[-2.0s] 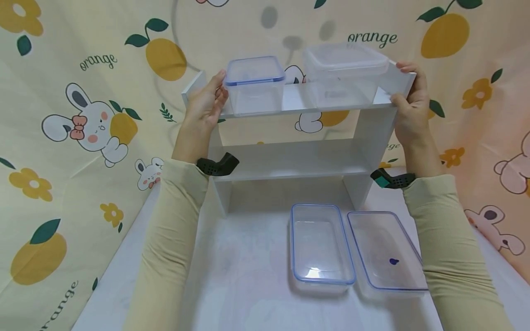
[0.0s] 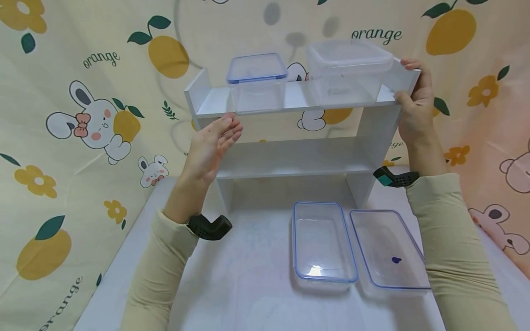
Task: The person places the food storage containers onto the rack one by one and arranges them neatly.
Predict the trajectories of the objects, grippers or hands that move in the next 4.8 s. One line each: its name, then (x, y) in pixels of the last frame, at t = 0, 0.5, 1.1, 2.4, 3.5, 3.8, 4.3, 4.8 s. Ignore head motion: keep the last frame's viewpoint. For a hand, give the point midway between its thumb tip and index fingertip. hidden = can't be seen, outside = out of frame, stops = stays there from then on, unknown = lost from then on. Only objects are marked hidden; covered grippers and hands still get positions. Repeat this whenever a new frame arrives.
left hand: (239, 119) (256, 142) (270, 170) (288, 203) (295, 223) (296, 229) (302, 237) (305, 242)

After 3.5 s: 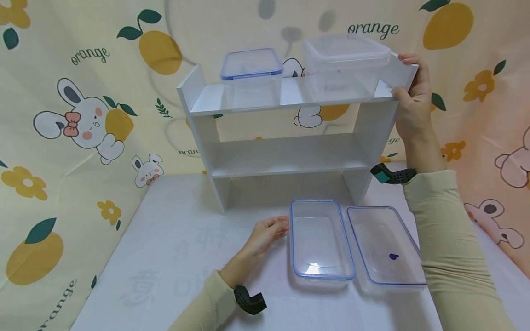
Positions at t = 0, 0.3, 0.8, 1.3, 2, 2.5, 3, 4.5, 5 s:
clear rectangular container with blue-rimmed lid: (320, 242) (320, 242) (320, 241) (320, 241) (321, 242) (319, 241) (317, 237) (320, 223) (321, 216)
left hand: (292, 221) (293, 227) (299, 235) (302, 240) (303, 242) (298, 241) (298, 236) (297, 223) (297, 217)

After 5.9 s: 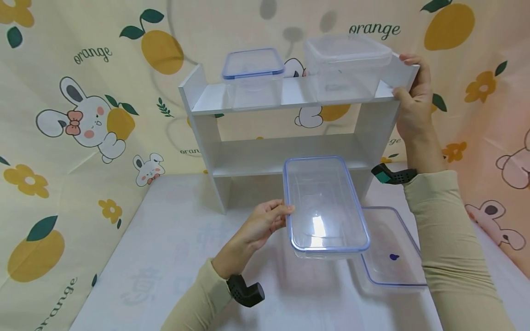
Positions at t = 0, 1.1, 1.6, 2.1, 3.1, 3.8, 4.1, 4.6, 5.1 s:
clear rectangular container with blue-rimmed lid: (324, 206) (325, 191) (325, 187) (325, 184) (326, 174) (327, 170) (327, 168) (329, 163) (329, 158)
left hand: (298, 207) (298, 194) (300, 189) (299, 186) (298, 179) (301, 173) (303, 174) (304, 167) (304, 161)

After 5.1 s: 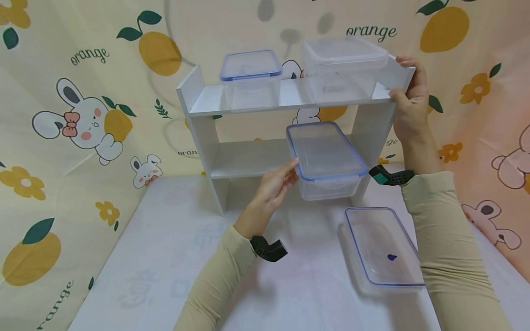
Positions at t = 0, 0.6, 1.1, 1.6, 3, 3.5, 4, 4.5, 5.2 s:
clear rectangular container with blue-rimmed lid: (326, 159) (324, 154) (325, 154) (326, 153) (328, 140) stops
left hand: (302, 162) (298, 162) (306, 174) (328, 187) (322, 169) (324, 179) (332, 202) (347, 229) (353, 240)

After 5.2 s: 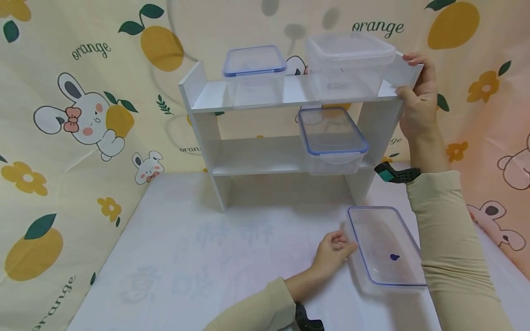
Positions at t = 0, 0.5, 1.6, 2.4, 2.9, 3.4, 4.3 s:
clear container with blue valve on lid: (388, 247) (388, 247) (380, 247) (360, 247) (343, 244) (328, 242) (307, 239)
left hand: (355, 239) (361, 239) (354, 242) (336, 243) (321, 240) (307, 237) (286, 232)

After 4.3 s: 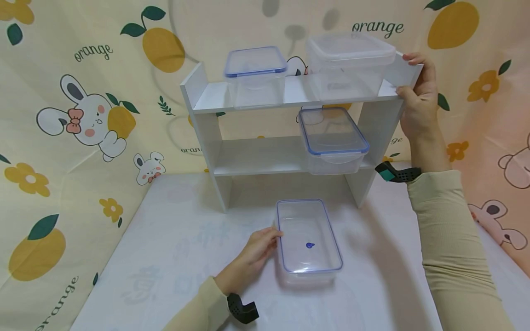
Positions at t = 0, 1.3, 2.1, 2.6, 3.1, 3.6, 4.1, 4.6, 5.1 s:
clear container with blue valve on lid: (308, 238) (295, 233) (284, 223) (280, 214) (276, 207) (274, 199) (270, 185) (270, 180) (271, 171)
left hand: (287, 232) (273, 226) (262, 217) (256, 209) (251, 202) (247, 193) (244, 181) (244, 176) (246, 167)

